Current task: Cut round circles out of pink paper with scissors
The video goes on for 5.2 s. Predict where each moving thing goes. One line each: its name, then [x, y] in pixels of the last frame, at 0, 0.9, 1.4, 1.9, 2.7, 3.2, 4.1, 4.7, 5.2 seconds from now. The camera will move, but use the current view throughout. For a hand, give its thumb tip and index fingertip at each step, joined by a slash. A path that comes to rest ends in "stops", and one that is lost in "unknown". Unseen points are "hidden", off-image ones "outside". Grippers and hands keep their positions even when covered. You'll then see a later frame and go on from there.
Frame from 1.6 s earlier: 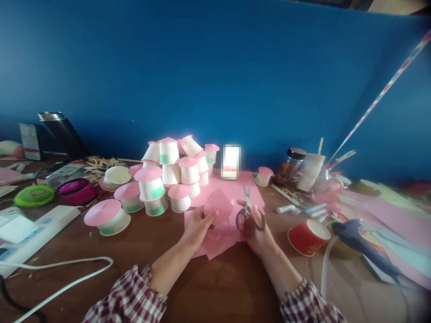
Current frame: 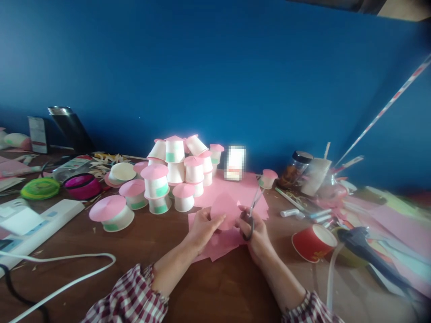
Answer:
black-handled scissors: [251, 213] [234, 220] stops
pink paper circle piece: [225, 210] [217, 202] stops
left hand: [229, 213]/[229, 214] [222, 207]/[221, 208] [223, 210]/[222, 211] [223, 211]/[223, 211] [225, 212]/[225, 212] stops
right hand: [238, 218]/[240, 207] [224, 232]/[226, 222] [223, 232]/[224, 223] [223, 233]/[224, 224] [223, 233]/[224, 224] [224, 233]/[225, 225] stops

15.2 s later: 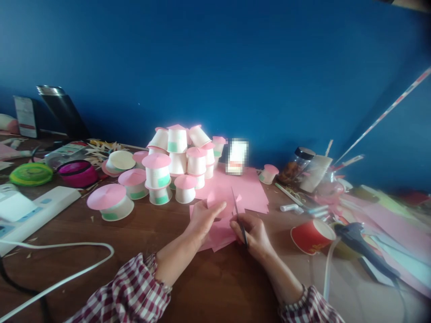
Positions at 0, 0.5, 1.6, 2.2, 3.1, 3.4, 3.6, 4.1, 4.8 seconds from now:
black-handled scissors: [238, 215] [238, 216] [238, 215] [241, 214] [247, 210] [248, 210] [250, 209] [250, 210] [249, 220]
pink paper circle piece: [221, 199] [221, 200] [221, 199] [220, 198] [225, 200] [226, 202] [227, 203] [231, 206] [234, 208]
left hand: [226, 201]/[223, 206] [225, 201]/[223, 206] [225, 201]/[222, 207] [224, 200]/[221, 201] [230, 201]/[227, 200] [231, 203]/[227, 202] [231, 204]/[228, 203] [233, 209]/[233, 209] [236, 213]/[238, 214]
right hand: [229, 226]/[231, 227] [229, 226]/[231, 227] [230, 225]/[232, 228] [233, 219]/[236, 227] [238, 212]/[238, 214] [239, 212]/[239, 213] [240, 211]/[241, 211] [243, 213]/[254, 216] [246, 215]/[250, 212]

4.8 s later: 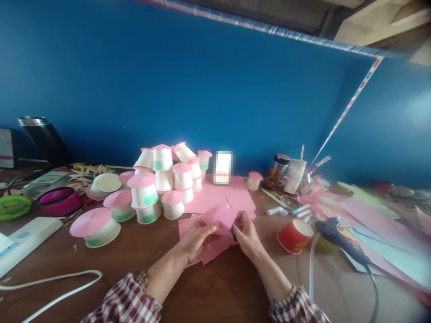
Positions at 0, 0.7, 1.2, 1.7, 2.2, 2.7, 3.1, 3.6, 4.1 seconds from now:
black-handled scissors: [235, 228] [241, 209] [236, 213] [234, 214] [234, 214] [234, 214] [233, 215] [232, 216] [227, 217]
pink paper circle piece: [220, 218] [216, 214] [215, 214] [210, 209] [211, 211] [212, 211] [211, 211] [211, 211] [207, 208]
left hand: [221, 223]/[223, 223] [215, 218]/[213, 219] [214, 217]/[214, 216] [211, 212]/[209, 211] [212, 213]/[211, 212] [212, 213]/[212, 213] [213, 212]/[211, 212] stops
right hand: [231, 224]/[236, 220] [239, 212]/[234, 207] [230, 217]/[230, 210] [229, 217]/[231, 212] [229, 218]/[231, 212] [229, 217]/[231, 212] [228, 219]/[230, 213] [226, 219]/[228, 212] [220, 229]/[220, 219]

